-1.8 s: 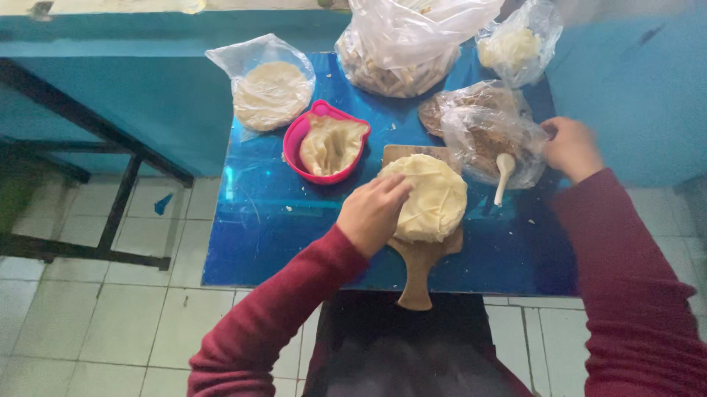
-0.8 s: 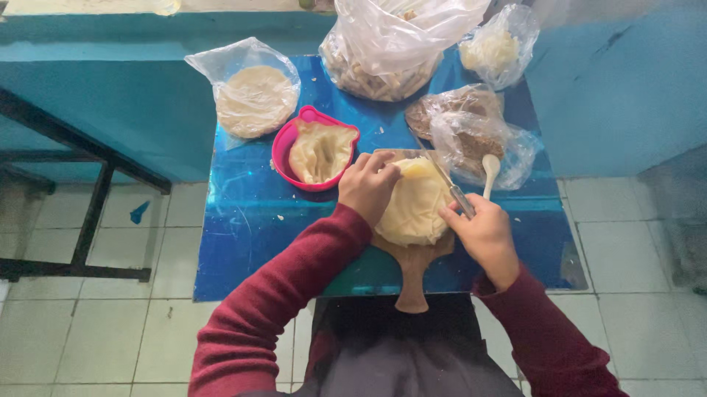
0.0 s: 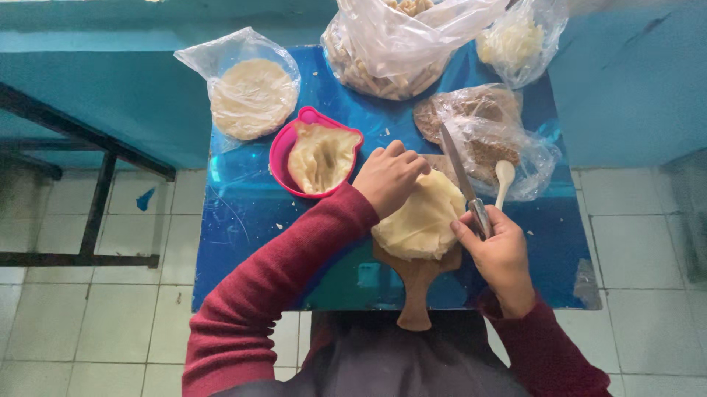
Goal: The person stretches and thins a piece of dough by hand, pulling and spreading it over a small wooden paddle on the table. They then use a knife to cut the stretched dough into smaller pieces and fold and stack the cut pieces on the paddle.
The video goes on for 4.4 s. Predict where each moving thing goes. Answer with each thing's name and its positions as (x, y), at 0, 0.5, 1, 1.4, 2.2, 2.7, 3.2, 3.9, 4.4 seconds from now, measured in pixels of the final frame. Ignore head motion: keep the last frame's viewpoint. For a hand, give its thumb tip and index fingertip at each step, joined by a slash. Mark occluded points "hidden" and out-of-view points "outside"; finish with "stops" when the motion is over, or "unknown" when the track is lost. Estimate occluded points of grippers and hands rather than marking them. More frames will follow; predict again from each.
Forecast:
kitchen knife: (466, 185) (467, 204) (509, 226) (471, 191) (458, 179) (452, 160) (631, 152) (622, 159) (515, 178)
torn dough sheet: hidden hidden hidden hidden hidden hidden (537, 233) (533, 237) (497, 252)
left hand: (418, 186)/(421, 177) (425, 182)/(432, 163) (417, 200)/(421, 175) (422, 194)/(423, 188) (412, 193)/(415, 184) (380, 220)/(383, 205) (387, 222)/(390, 169) (418, 186)/(390, 123) (391, 217)/(363, 162)
right hand: (454, 223)/(463, 225) (459, 228)/(466, 228) (486, 260)/(493, 268) (456, 203)/(466, 202) (450, 197)/(460, 191) (444, 196)/(453, 196) (562, 210)/(577, 218) (559, 218)/(567, 228) (503, 225)/(509, 229)

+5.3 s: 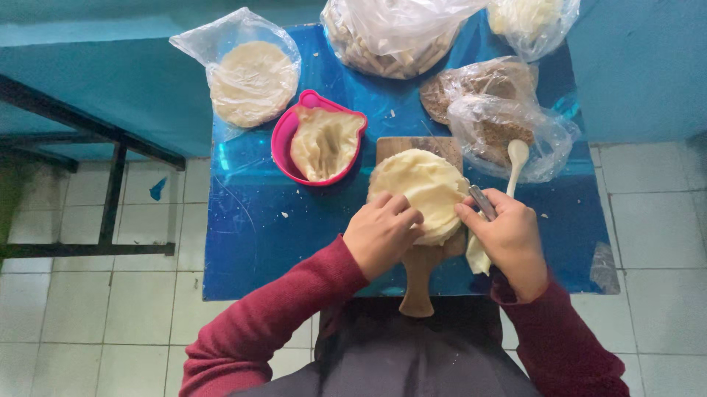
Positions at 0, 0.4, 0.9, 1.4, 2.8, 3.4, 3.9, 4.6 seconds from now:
kitchen knife: (464, 183) (459, 178) (455, 181) (537, 151) (486, 159) (480, 186) (456, 193) (434, 196)
stack of thin dough sheets: (419, 194) (419, 195) (420, 196) (419, 193) (427, 199) (426, 191) (425, 191) (439, 202)
torn dough sheet: (477, 254) (477, 255) (478, 258) (516, 242) hidden hidden hidden hidden
left hand: (417, 235)/(416, 224) (418, 231)/(416, 225) (414, 240)/(412, 235) (456, 244)/(461, 183) (426, 170)/(419, 148) (438, 253)/(437, 228) (434, 237)/(439, 214) (399, 213)/(444, 186)
right hand: (459, 208)/(469, 207) (460, 209)/(469, 214) (461, 213)/(467, 220) (522, 218)/(519, 203) (475, 201)/(480, 191) (472, 218)/(475, 219) (465, 230)/(471, 211) (442, 236)/(441, 199)

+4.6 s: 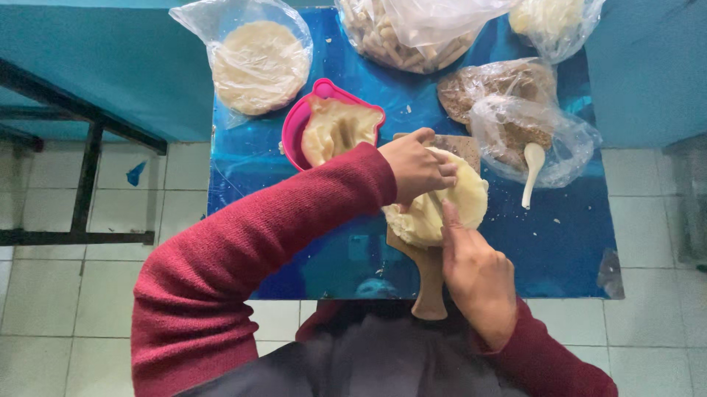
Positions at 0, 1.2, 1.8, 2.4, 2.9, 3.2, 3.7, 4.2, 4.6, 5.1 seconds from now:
kitchen knife: (440, 195) (430, 200) (435, 217) (435, 214) (442, 219) (455, 246) (538, 264) (559, 157) (626, 88) outside
stack of thin dough sheets: (440, 201) (433, 197) (432, 198) (430, 192) (430, 187) (429, 186) (434, 189) (436, 200) stops
left hand: (399, 210)/(445, 184) (396, 194)/(436, 177) (415, 183)/(441, 177) (422, 172)/(439, 168) (423, 164)/(439, 161) (409, 168)/(438, 163) (405, 185)/(408, 184) (447, 176)/(447, 164) (427, 186)/(432, 159) (404, 198)/(390, 158)
right hand: (446, 235)/(447, 198) (439, 239)/(440, 197) (451, 264)/(451, 226) (447, 255)/(451, 220) (457, 270)/(460, 237) (478, 312)/(481, 275) (544, 314)/(552, 289) (496, 225)/(507, 188) (556, 146)/(557, 148) outside

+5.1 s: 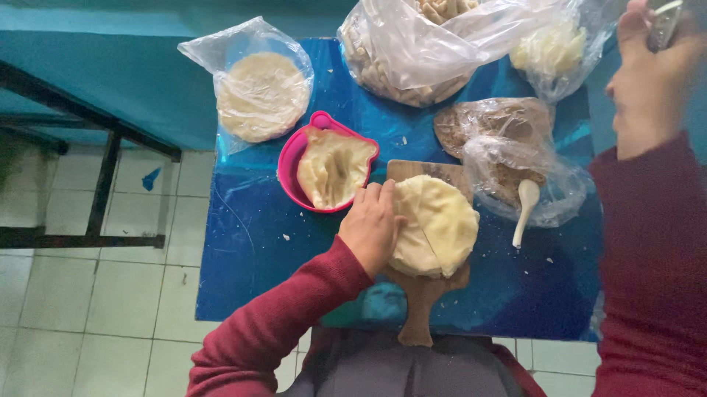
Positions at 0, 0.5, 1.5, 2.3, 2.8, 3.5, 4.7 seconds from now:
kitchen knife: (663, 22) (448, 154) (384, 164) (383, 164) (389, 150) (463, 193) (392, 162)
stack of thin dough sheets: (433, 225) (429, 225) (417, 231) (414, 233) (436, 219) (438, 210) (458, 216)
half-round dough piece: hidden hidden hidden hidden (367, 262) (430, 239) hidden
left hand: (402, 221)/(389, 182) (395, 215)/(393, 193) (393, 209)/(382, 180) (379, 223)/(381, 192) (363, 246)/(368, 216) (409, 249)/(403, 225) (460, 246)/(452, 243)
right hand: (632, 4)/(636, 9) (449, 187)/(451, 167) (420, 197)/(408, 184) (419, 188)/(413, 179) (419, 184)/(417, 168) (474, 251)/(463, 228) (435, 190)/(434, 172)

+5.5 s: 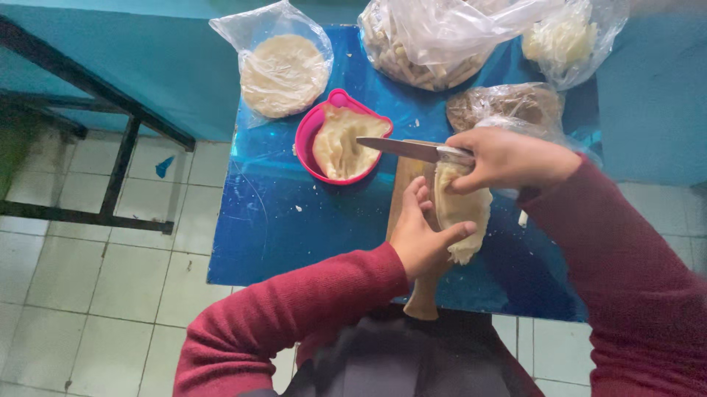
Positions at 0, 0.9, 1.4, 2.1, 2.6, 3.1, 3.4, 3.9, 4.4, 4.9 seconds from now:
kitchen knife: (415, 150) (485, 170) (455, 219) (451, 231) (442, 229) (437, 232) (441, 235) (466, 255) (583, 167) hidden
stack of thin dough sheets: (463, 210) (447, 203) (439, 213) (438, 220) (436, 221) (436, 223) (433, 221) (436, 214) (435, 204) (455, 197)
left hand: (469, 227)/(420, 179) (462, 269)/(459, 202) (406, 219)/(433, 169) (400, 240)/(449, 206) (396, 244)/(446, 209) (397, 243)/(445, 218) (403, 237)/(445, 215) (424, 206)/(454, 196) (423, 222)/(402, 189) (420, 243)/(414, 211)
right hand: (453, 191)/(446, 164) (496, 204)/(495, 207) (484, 261)/(479, 228) (478, 274)/(467, 235) (465, 266)/(453, 231) (466, 275)/(452, 237) (467, 274)/(455, 239) (502, 314)/(503, 284) (592, 194)/(596, 192) (560, 149)/(566, 141)

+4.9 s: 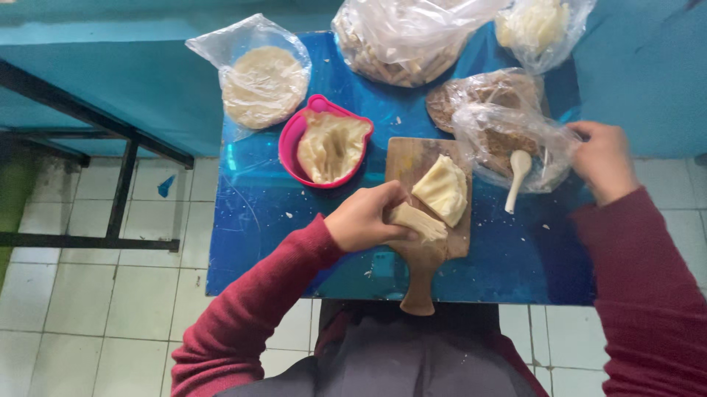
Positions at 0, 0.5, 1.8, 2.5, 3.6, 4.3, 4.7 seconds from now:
stack of thin dough sheets: (442, 190) (442, 190) (424, 193) (424, 195) (435, 199) (427, 193) (418, 196)
dough wedge: (419, 223) (282, 69) (270, 84) stops
left hand: (416, 239)/(408, 207) (287, 40)/(285, 36) (416, 187)/(440, 192) (423, 189)/(448, 191) (430, 182)/(450, 172) (420, 222)/(441, 182) (418, 212)/(426, 179)
right hand: (551, 133)/(557, 124) (545, 121)/(547, 109) (447, 189)/(440, 174) (446, 217)/(459, 213) (452, 195)/(454, 182) (439, 215)/(438, 203) (444, 196)/(437, 197)

